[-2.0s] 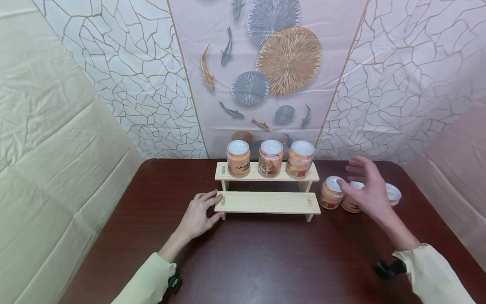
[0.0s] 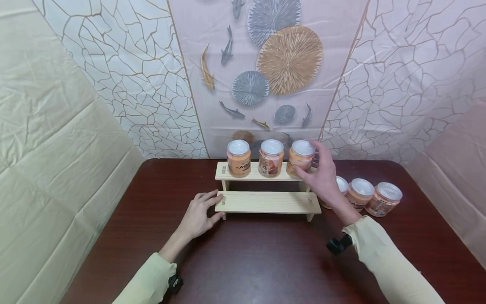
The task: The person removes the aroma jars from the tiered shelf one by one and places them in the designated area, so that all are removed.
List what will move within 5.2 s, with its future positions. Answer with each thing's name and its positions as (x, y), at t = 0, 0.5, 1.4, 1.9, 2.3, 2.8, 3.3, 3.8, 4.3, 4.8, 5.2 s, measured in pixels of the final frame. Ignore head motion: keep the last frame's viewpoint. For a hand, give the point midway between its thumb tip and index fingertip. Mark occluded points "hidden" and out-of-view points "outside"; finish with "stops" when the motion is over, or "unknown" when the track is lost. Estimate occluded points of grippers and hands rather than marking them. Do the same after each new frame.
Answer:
peach aroma jar with yellow-accented label: (301, 159) (300, 159) (307, 160) (317, 165) (324, 169) (332, 178) (340, 187) (343, 195) (345, 202) (344, 208) (343, 210)
right hand: (306, 155) (307, 156) (315, 156) (324, 162) (330, 165) (340, 174) (349, 185) (353, 193) (355, 199) (354, 206) (351, 208)

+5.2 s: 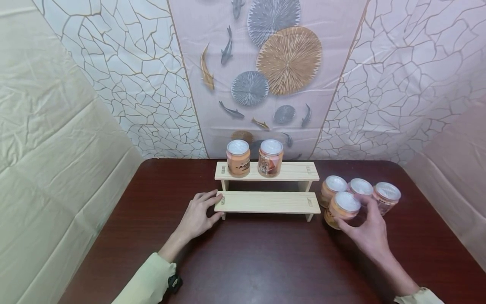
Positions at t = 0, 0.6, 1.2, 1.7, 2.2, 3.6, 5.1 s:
peach aroma jar with red picture label: (270, 159) (270, 159) (270, 159) (270, 159) (270, 159) (270, 158) (280, 158)
right hand: (350, 208) (346, 210) (345, 210) (348, 200) (314, 177) (276, 156) (287, 154)

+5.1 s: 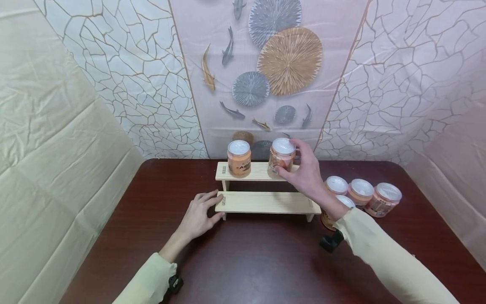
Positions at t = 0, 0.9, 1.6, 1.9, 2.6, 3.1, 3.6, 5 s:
peach aroma jar with red picture label: (281, 158) (308, 159) (335, 161) (344, 166) (365, 176) (375, 186) (377, 196) (371, 214)
right hand: (288, 155) (315, 156) (344, 159) (353, 164) (375, 174) (384, 185) (386, 195) (379, 213)

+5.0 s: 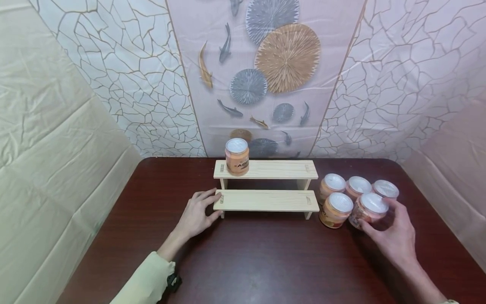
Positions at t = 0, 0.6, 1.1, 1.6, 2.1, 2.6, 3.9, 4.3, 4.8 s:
right hand: (377, 211) (373, 214) (372, 215) (372, 214) (371, 211) (342, 186) (248, 157) (242, 154) (241, 154)

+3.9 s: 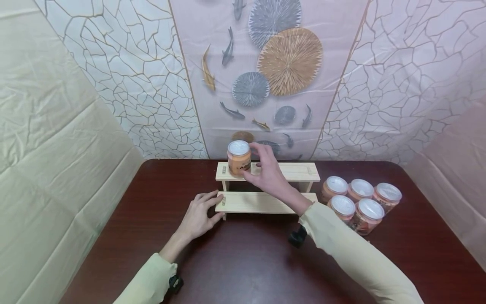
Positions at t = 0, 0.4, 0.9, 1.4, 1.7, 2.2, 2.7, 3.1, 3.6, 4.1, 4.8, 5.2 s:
peach aroma jar with black lettering: (239, 159) (239, 158) (239, 159) (239, 159) (242, 158) (257, 158) (277, 156) (298, 158) (329, 162) (355, 168) (380, 178) (394, 186)
right hand: (250, 159) (244, 156) (243, 156) (243, 157) (246, 156) (262, 156) (283, 154) (304, 155) (335, 160) (362, 165) (387, 176) (400, 185)

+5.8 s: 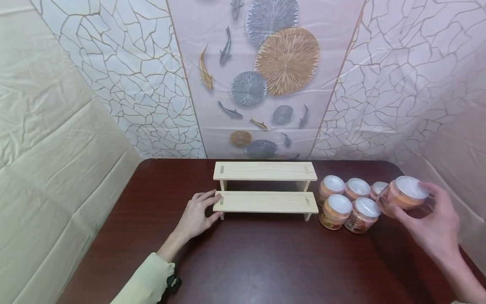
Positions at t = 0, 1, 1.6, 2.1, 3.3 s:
peach aroma jar with black lettering: (402, 198) (405, 211) (397, 218) (391, 220) hidden
right hand: (411, 196) (414, 209) (405, 217) (399, 219) unknown

